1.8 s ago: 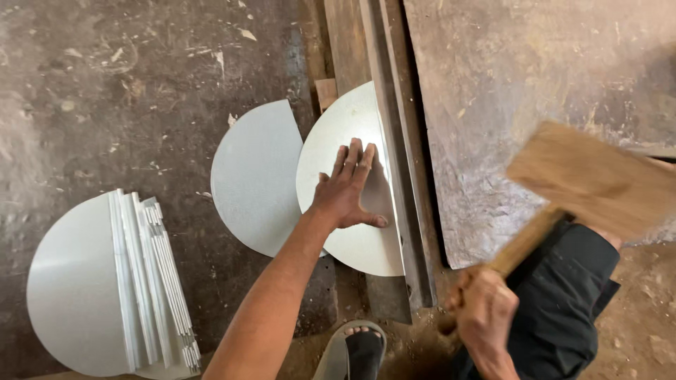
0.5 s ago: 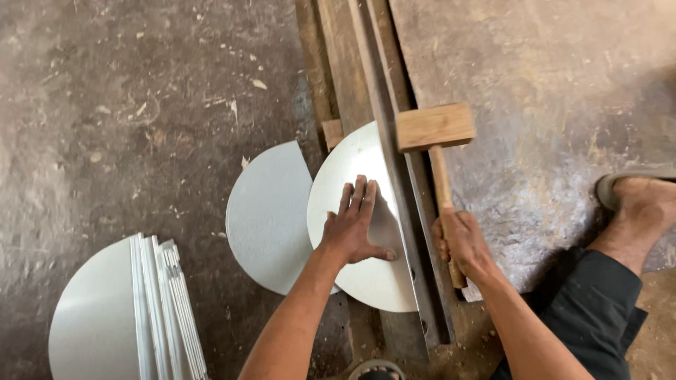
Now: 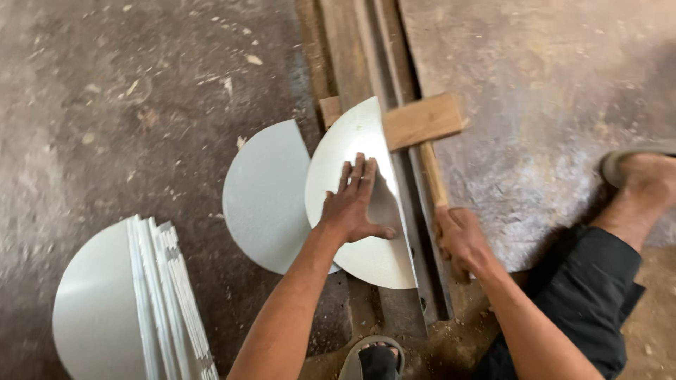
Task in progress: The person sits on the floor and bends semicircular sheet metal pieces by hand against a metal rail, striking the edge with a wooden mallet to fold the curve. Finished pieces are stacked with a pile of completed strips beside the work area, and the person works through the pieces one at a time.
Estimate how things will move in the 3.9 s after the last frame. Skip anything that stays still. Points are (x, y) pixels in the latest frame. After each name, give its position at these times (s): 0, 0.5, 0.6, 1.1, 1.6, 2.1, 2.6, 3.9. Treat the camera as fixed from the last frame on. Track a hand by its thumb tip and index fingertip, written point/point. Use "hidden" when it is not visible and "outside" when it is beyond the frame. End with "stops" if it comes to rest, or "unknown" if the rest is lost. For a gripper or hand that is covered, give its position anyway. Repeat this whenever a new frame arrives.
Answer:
wooden mallet: (427, 145) (474, 159) (449, 171) (473, 118) (518, 159) (472, 184) (450, 208) (525, 271)
right hand: (448, 208)/(443, 229) (458, 229)/(458, 253) (457, 231)/(452, 256) (455, 182)/(447, 205) (479, 236)/(469, 252) (468, 247)/(458, 274) (468, 270)/(464, 298) (500, 345)/(490, 372)

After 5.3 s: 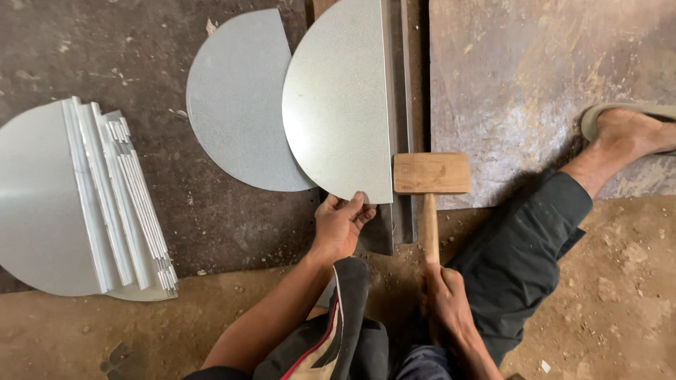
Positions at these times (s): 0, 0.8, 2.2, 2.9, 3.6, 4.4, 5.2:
wooden mallet: (430, 195) (568, 261) (492, 205) (445, 206) (421, 123) (450, 144) (472, 70)
semicircular metal sheet: (340, 100) (345, 98) (340, 95) (341, 91) (332, 120) (352, 113) (350, 123)
left hand: (358, 193)/(357, 192) (366, 189)/(358, 196) (363, 190)/(360, 192) (360, 190)/(357, 191) (358, 205)/(353, 203) (376, 157)/(397, 103) (374, 161)/(406, 94)
right hand: (432, 258)/(424, 287) (455, 302)/(451, 313) (481, 284)/(458, 288) (453, 292)/(441, 302) (382, 206)/(394, 221) (408, 214)/(415, 220) (446, 164)/(443, 181)

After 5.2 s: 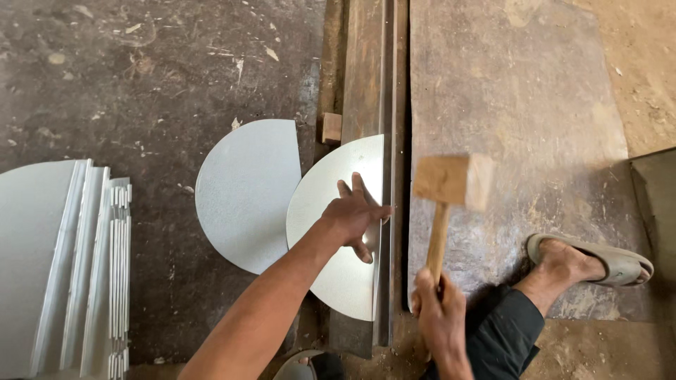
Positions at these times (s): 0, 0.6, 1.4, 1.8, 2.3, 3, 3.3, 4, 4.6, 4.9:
wooden mallet: (446, 203) (549, 138) (460, 171) (475, 155) (567, 224) (406, 225) (406, 223) (479, 242) (413, 295) (426, 290)
left hand: (358, 266)/(391, 211) (362, 265)/(391, 208) (361, 266)/(388, 210) (363, 268)/(389, 211) (362, 269)/(389, 214) (361, 270)/(366, 190) (360, 278)/(362, 193) stops
right hand: (422, 278)/(418, 293) (438, 226)/(429, 236) (441, 264)/(430, 280) (440, 248)/(426, 260) (472, 237)/(457, 246) (368, 290)/(385, 315) (378, 293)/(387, 317) (451, 331)/(431, 338) outside outside

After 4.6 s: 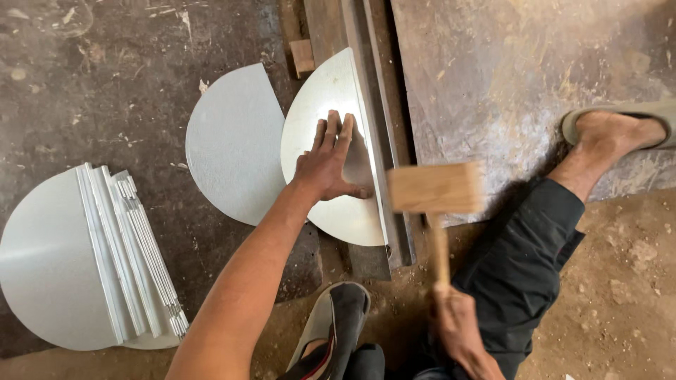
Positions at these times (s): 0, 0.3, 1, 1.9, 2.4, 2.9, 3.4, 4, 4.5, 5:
wooden mallet: (435, 209) (446, 201) (443, 141) (399, 95) (444, 64) (464, 105) (423, 174) (428, 222) (445, 239) (462, 206)
left hand: (367, 202)/(350, 116) (365, 203)/(350, 117) (361, 206)/(346, 119) (361, 206)/(341, 117) (361, 205)/(341, 118) (361, 205)/(340, 119) (360, 204)/(339, 118) (357, 203)/(338, 117) (355, 200)/(337, 117) (346, 185)/(365, 124)
right hand: (447, 293)/(442, 309) (451, 289)/(443, 311) (440, 226)/(438, 252) (424, 168)/(415, 193) (420, 140)/(415, 163) (434, 189)/(425, 211) (426, 246)/(425, 270) (434, 298)/(430, 324) (441, 315)/(433, 341) (446, 256)/(439, 280)

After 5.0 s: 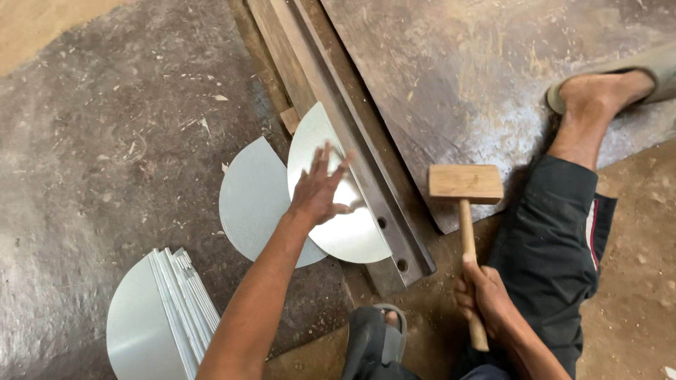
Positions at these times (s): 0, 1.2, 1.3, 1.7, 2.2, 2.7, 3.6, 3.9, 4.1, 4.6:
wooden mallet: (465, 203) (457, 200) (462, 200) (460, 207) (462, 201) (464, 204) (463, 202) (464, 198) (434, 216) (453, 217)
semicircular metal sheet: (334, 188) (128, 346) (129, 353) (139, 343) (156, 332) (167, 329) stops
semicircular metal sheet: (258, 201) (258, 201) (258, 201) (258, 201) (258, 201) (264, 209) (316, 175) (315, 179) (318, 178) (317, 172)
left hand: (353, 214)/(353, 158) (161, 324)/(129, 318) (173, 329)/(146, 329) (177, 320)/(160, 317) (202, 300)/(174, 299) (315, 249)/(317, 205) (365, 222)/(368, 186) stops
right hand: (466, 255)/(467, 280) (451, 256)/(458, 274) (455, 260)/(465, 279) (454, 263)/(459, 279) (441, 260)/(447, 279) (446, 263)/(456, 287) (458, 253)/(459, 277) (467, 270)/(474, 292) (462, 301)/(470, 310) (467, 311)/(472, 329)

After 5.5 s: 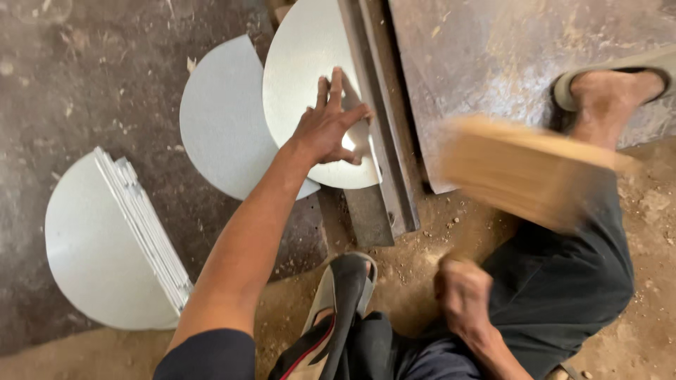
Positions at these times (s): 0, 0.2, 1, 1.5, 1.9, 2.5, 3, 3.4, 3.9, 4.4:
wooden mallet: (518, 190) (515, 166) (419, 160) (414, 44) outside (402, 30) outside outside outside (448, 30)
semicircular metal sheet: (318, 91) (318, 92) (318, 102) (325, 117) (329, 119) (330, 118) (331, 120) (331, 120) (334, 118) (327, 110)
left hand: (356, 166)/(369, 116) (355, 167)/(368, 114) (352, 138)/(361, 80) (362, 150)/(369, 96) (364, 149)/(375, 92) (364, 151)/(374, 91) (366, 148)/(374, 91) (365, 152)/(375, 89) (364, 148)/(373, 84) (365, 149)/(337, 69)
right hand: (460, 262)/(450, 278) (466, 253)/(450, 273) (416, 223)/(412, 216) (428, 130)/(423, 157) (414, 64)/(421, 98) (436, 124)/(436, 143) (444, 72)/(429, 99) (434, 75)/(424, 97) (426, 61)/(423, 83) (435, 142)/(433, 163)

